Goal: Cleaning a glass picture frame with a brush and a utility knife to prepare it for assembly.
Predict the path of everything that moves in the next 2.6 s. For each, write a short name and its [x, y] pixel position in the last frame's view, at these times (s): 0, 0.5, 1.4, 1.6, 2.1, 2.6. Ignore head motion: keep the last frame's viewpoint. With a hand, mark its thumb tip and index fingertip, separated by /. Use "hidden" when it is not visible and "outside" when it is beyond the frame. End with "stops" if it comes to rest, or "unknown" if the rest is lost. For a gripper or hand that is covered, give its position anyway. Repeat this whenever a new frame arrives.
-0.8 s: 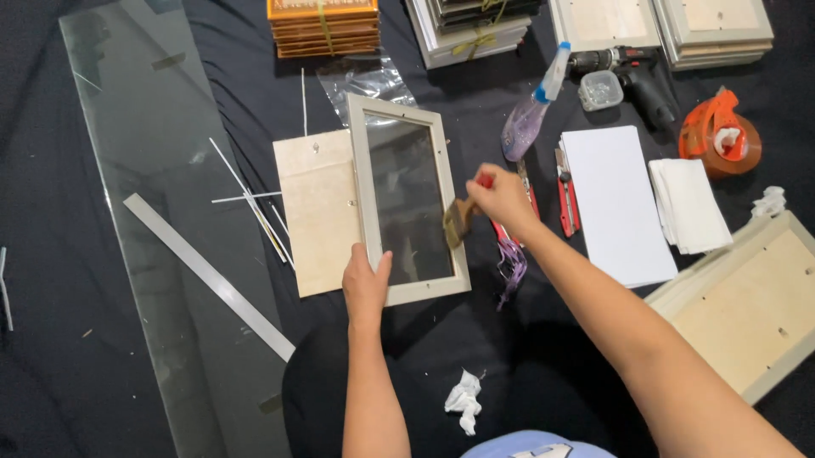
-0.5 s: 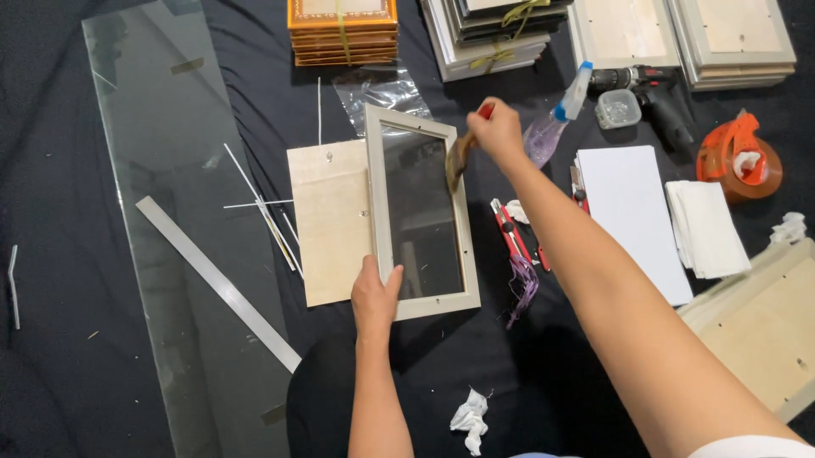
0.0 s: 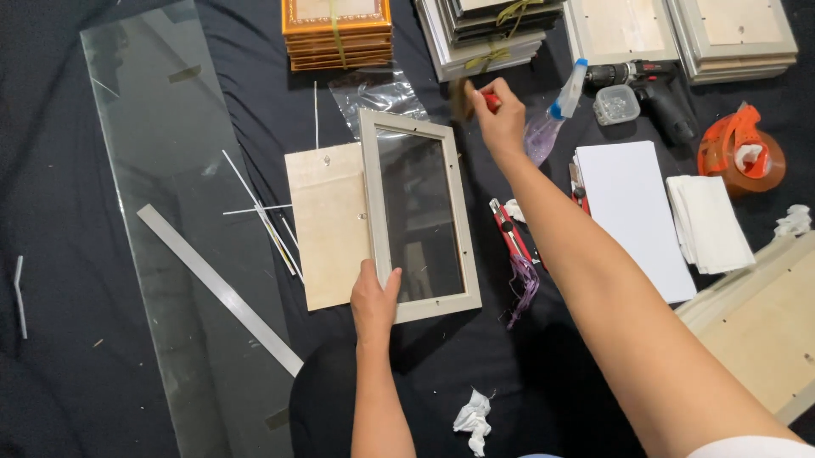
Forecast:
red-handled paintbrush: [476, 99] [437, 119] [459, 182] [493, 210] [501, 246] [472, 295]
right hand: [474, 97]/[479, 97] [447, 105]/[452, 109] [475, 168]/[480, 171] [499, 202]/[502, 204] [506, 243]/[509, 242] [485, 286]/[487, 288]

